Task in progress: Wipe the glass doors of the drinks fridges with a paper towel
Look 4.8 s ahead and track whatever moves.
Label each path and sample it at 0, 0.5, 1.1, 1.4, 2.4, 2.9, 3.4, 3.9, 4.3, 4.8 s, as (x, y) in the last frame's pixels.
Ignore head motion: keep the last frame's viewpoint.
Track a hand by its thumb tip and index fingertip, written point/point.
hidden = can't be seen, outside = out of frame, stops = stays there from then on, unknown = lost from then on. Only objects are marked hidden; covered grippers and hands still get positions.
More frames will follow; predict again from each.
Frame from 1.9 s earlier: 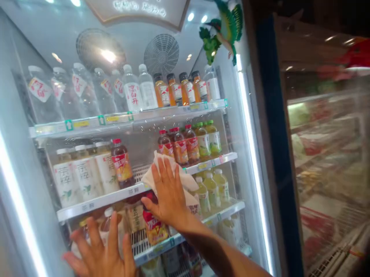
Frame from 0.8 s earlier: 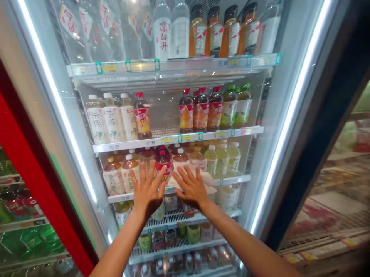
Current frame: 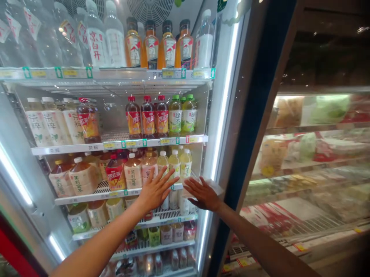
white paper towel: (203, 192) (201, 156) (112, 169) (87, 145) (67, 133) (136, 108) (155, 116) (89, 123) (58, 133) (62, 144)
left hand: (171, 188)/(179, 176) (164, 184)/(173, 171) (83, 171)/(78, 156) (50, 164)/(35, 149) (95, 141)/(72, 117) (160, 127)/(162, 105) (164, 119)/(173, 97) (107, 128)/(105, 106) (84, 140)/(76, 119) (89, 158)/(73, 140)
right hand: (188, 189)/(183, 177) (181, 168)/(187, 151) (98, 182)/(84, 162) (69, 173)/(55, 149) (99, 156)/(81, 130) (181, 128)/(185, 105) (188, 123)/(195, 99) (142, 121)/(135, 93) (120, 120)/(111, 94) (107, 152)/(102, 133)

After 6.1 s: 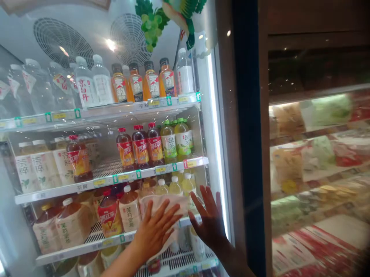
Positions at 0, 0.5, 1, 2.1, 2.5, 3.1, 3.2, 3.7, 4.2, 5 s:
white paper towel: (164, 217) (147, 187) (82, 221) (31, 229) (59, 223) (164, 229) (168, 211) (157, 204) (84, 238) (14, 242)
left hand: (174, 216)/(181, 200) (165, 205)/(168, 187) (108, 225)/(103, 211) (63, 235)/(41, 224) (91, 226)/(68, 217) (179, 223)/(179, 208) (187, 215)/(187, 199) (176, 214)/(173, 199) (106, 237)/(94, 226) (49, 239)/(25, 229)
right hand: (190, 207)/(190, 192) (193, 211)/(198, 195) (143, 215)/(152, 197) (98, 234)/(99, 216) (134, 229)/(136, 212) (193, 212)/(197, 196) (200, 211)/(205, 195) (194, 213)/(202, 196) (146, 229)/(148, 215) (109, 233)/(106, 218)

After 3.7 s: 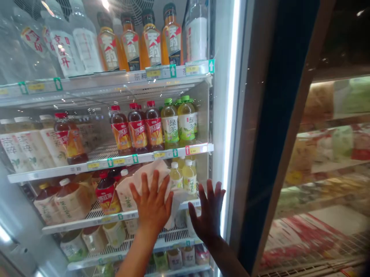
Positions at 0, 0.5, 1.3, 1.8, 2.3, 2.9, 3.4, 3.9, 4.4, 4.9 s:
white paper towel: (151, 192) (77, 222) (7, 223) (42, 203) (92, 141) (137, 134) (71, 147) outside outside (14, 180)
left hand: (172, 202)/(169, 189) (101, 220)/(85, 212) (44, 220)/(14, 212) (77, 197)/(58, 180) (123, 151)/(116, 124) (157, 135)/(158, 105) (90, 136)/(82, 107) outside outside (52, 167)/(20, 141)
right hand: (191, 203)/(202, 188) (141, 215)/(141, 204) (103, 217)/(97, 205) (112, 189)/(101, 173) (158, 155)/(153, 133) (176, 123)/(172, 92) (118, 118)/(101, 78) (40, 134)/outside (28, 139)/outside (72, 154)/(51, 126)

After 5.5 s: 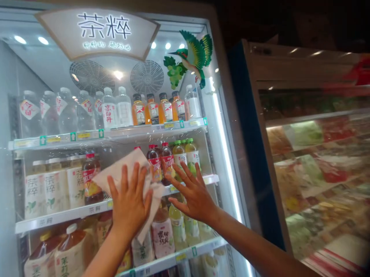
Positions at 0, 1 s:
white paper towel: (129, 187) (98, 218)
left hand: (153, 195)/(148, 173) (124, 223)/(115, 205)
right hand: (171, 196)/(167, 175) (170, 215)/(172, 193)

